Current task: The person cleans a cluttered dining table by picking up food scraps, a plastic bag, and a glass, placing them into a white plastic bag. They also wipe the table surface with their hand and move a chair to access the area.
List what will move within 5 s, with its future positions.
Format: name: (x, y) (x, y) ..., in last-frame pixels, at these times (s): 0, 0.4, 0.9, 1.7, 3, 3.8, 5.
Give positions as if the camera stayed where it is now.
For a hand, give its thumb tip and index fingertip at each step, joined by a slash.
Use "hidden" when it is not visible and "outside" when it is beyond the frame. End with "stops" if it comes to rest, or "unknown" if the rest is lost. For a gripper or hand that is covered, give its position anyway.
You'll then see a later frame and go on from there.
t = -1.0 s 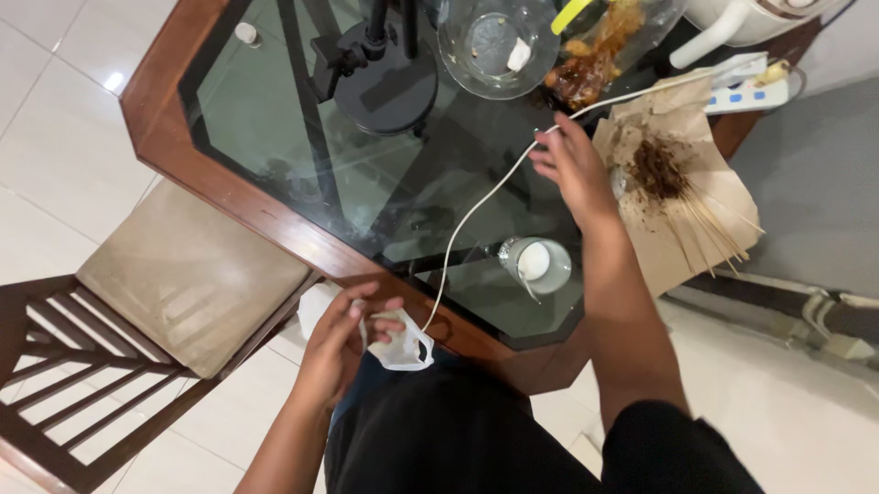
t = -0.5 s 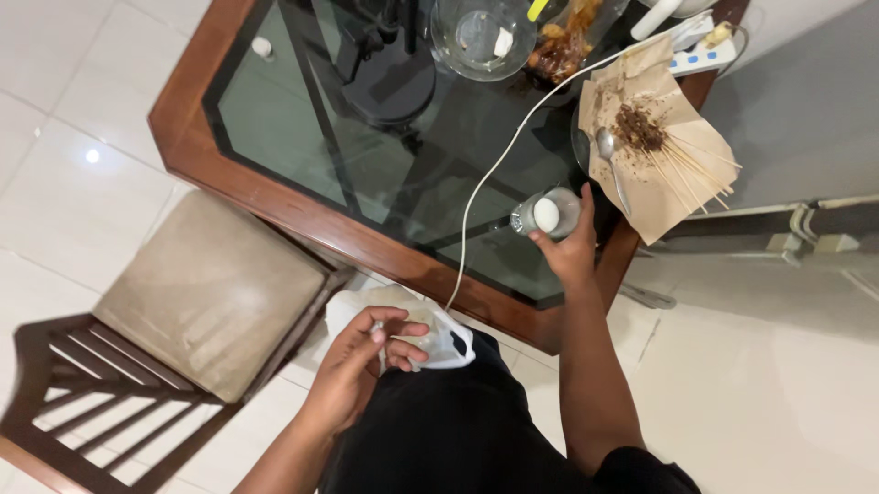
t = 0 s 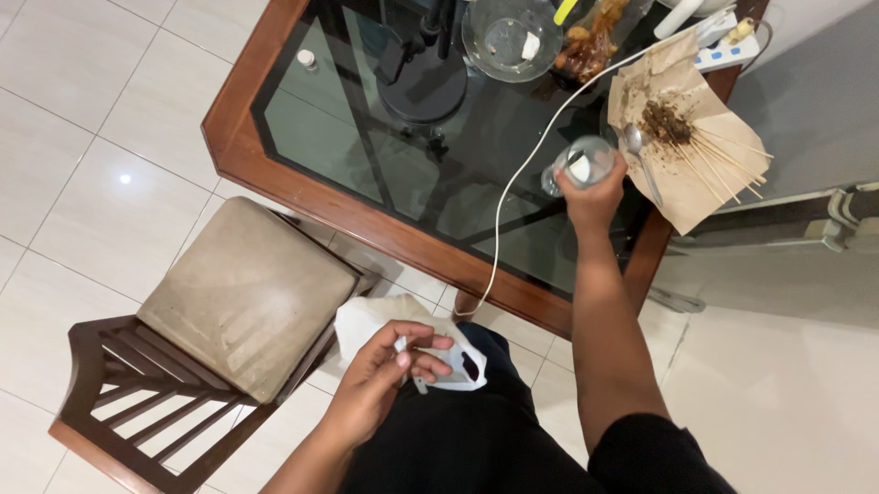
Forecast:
white plastic bag: (391, 329) (406, 325) (449, 347) (497, 485) (481, 339) (512, 344) (514, 433)
drinking glass with white contents: (580, 166) (588, 101) (575, 108) stops
white charger with cable: (716, 26) (716, 26) (716, 26) (716, 26) (713, 31) outside (565, 252)
left hand: (409, 351)/(431, 333) (403, 359)/(426, 339) (454, 370)/(482, 359) (498, 457)/(507, 441) (497, 348)/(495, 350) (533, 360)/(533, 357) (558, 431)/(544, 423)
right hand: (558, 170)/(609, 150) (562, 101)/(620, 90) (547, 288)/(549, 267) (540, 489)/(563, 452) (685, 44)/(725, 25) (737, 9)/outside (550, 260)/(573, 235)

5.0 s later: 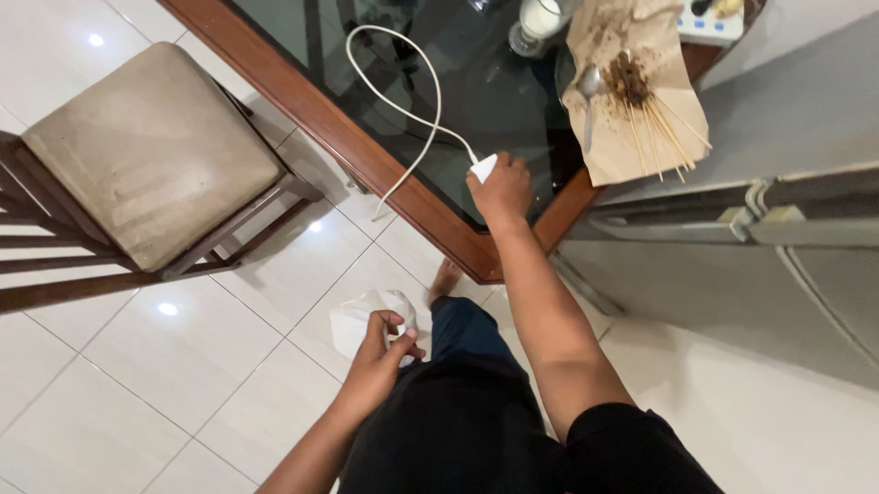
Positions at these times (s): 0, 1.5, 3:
white plastic bag: (365, 322) (505, 324) (490, 329)
left hand: (410, 331)/(402, 323) (476, 321)/(473, 303) (439, 329)/(457, 301)
right hand: (468, 177)/(500, 158) (548, 198)/(551, 193) (517, 303)/(517, 297)

